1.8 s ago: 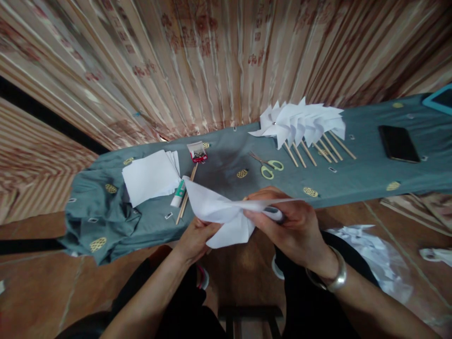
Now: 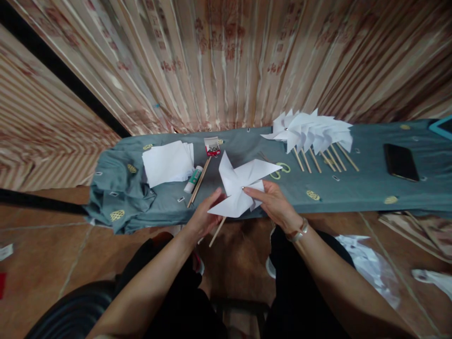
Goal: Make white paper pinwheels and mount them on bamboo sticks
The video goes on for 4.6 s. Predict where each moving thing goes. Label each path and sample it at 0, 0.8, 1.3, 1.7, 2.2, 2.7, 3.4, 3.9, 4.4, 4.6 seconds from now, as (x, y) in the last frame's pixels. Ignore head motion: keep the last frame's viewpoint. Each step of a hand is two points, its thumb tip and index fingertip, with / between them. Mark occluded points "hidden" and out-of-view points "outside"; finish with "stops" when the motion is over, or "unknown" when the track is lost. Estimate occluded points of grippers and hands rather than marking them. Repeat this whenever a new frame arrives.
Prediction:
white paper pinwheel: (240, 186) (233, 194) (231, 193) (232, 191) (237, 193) (239, 219) (237, 217) (238, 217) (237, 201) (235, 196)
bamboo stick: (220, 227) hidden hidden hidden (217, 228) (235, 198) (236, 200) (237, 201) hidden hidden
left hand: (228, 192)/(233, 199) (236, 198)/(233, 198) (235, 197)/(233, 198) (226, 187)/(234, 196) (227, 191)/(232, 189) (239, 199)/(238, 199) (242, 201)/(240, 204) (241, 208)/(236, 202) unknown
right hand: (243, 190)/(243, 187) (234, 198)/(235, 194) (232, 195)/(235, 194) (234, 194)/(238, 194) (241, 198)/(241, 195) (249, 213)/(242, 204) (249, 211)/(239, 203) (247, 213)/(240, 204) (241, 202)/(239, 194) (238, 197)/(239, 198)

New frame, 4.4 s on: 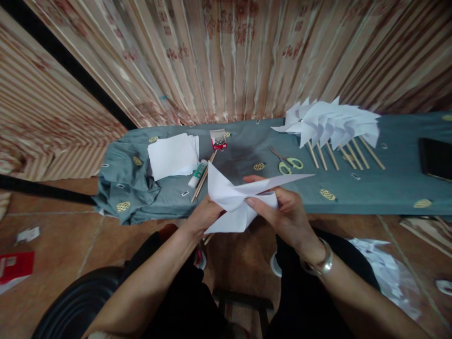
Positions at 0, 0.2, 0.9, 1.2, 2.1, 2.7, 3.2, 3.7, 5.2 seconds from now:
white paper pinwheel: (242, 198) (240, 191) (237, 191) (236, 190) (233, 182) (236, 177) stops
right hand: (246, 199)/(245, 190) (243, 193)/(245, 194) (239, 194)/(238, 192) (237, 193)/(237, 190) (234, 184)/(235, 184) (237, 177)/(237, 176) (237, 177)/(239, 178) (236, 177)/(239, 179) (238, 174)/(240, 176)

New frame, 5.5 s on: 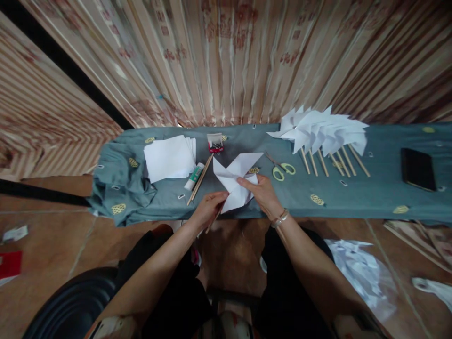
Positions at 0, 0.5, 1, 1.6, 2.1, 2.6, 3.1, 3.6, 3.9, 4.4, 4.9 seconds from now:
bamboo stick: (214, 218) (209, 238) hidden hidden hidden hidden hidden hidden hidden hidden hidden
left hand: (231, 195)/(231, 201) (233, 205)/(234, 206) (233, 206)/(239, 200) (237, 198)/(240, 201) (237, 199)/(240, 202) (238, 201)/(241, 204) (238, 201)/(242, 204) (239, 202)/(241, 205) (238, 203)/(241, 203) (236, 198)/(238, 200) (235, 201)/(238, 203)
right hand: (236, 180)/(238, 181) (232, 189)/(234, 185) (236, 181)/(238, 181) (239, 181)/(239, 180) (239, 183)/(240, 181) (240, 184)/(241, 184) (240, 184)/(241, 184) (240, 185)/(241, 185) (239, 184)/(239, 182) (237, 181)/(238, 182) (235, 185)/(238, 184)

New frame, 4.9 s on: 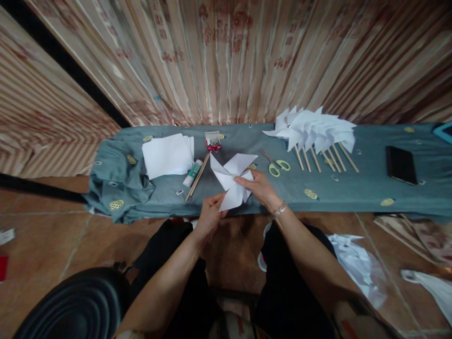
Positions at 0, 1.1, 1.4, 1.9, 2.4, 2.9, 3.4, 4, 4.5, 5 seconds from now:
white paper pinwheel: (234, 178) (229, 193) stops
left hand: (234, 194)/(236, 196) (231, 206)/(230, 211) (232, 207)/(230, 213) (233, 205)/(228, 213) (233, 202)/(227, 213) (232, 203)/(228, 212) (231, 203)/(229, 211) stops
right hand: (234, 178)/(236, 178) (227, 193)/(241, 186) stops

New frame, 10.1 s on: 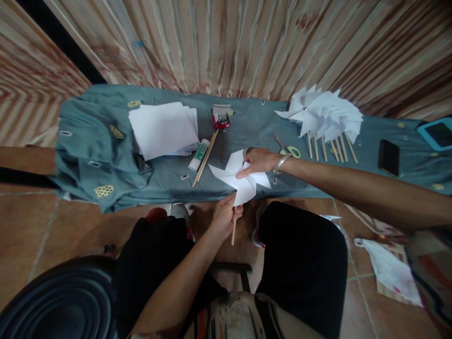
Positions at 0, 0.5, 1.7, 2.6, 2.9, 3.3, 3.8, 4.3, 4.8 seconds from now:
white paper pinwheel: (237, 177) (238, 177) (239, 177) (239, 173) (243, 169) (254, 153) (263, 128) (247, 112) (252, 112)
bamboo stick: (234, 218) (234, 218) (236, 220) (236, 216) (237, 211) (246, 197) (253, 177) (245, 166) (248, 166)
left hand: (246, 191)/(240, 200) (246, 192)/(242, 200) (245, 193)/(243, 201) (248, 193)/(241, 202) (248, 190)/(244, 196) (258, 175)/(251, 187) (267, 155)/(260, 163) (255, 142)/(250, 149) (257, 149)/(254, 147)
right hand: (236, 178)/(248, 171) (236, 179)/(250, 172) (237, 178)/(250, 171) (235, 172)/(254, 170) (247, 153)/(259, 166) (287, 147)/(276, 157) (289, 145)/(277, 149) (252, 163)/(248, 167) (243, 168)/(241, 172)

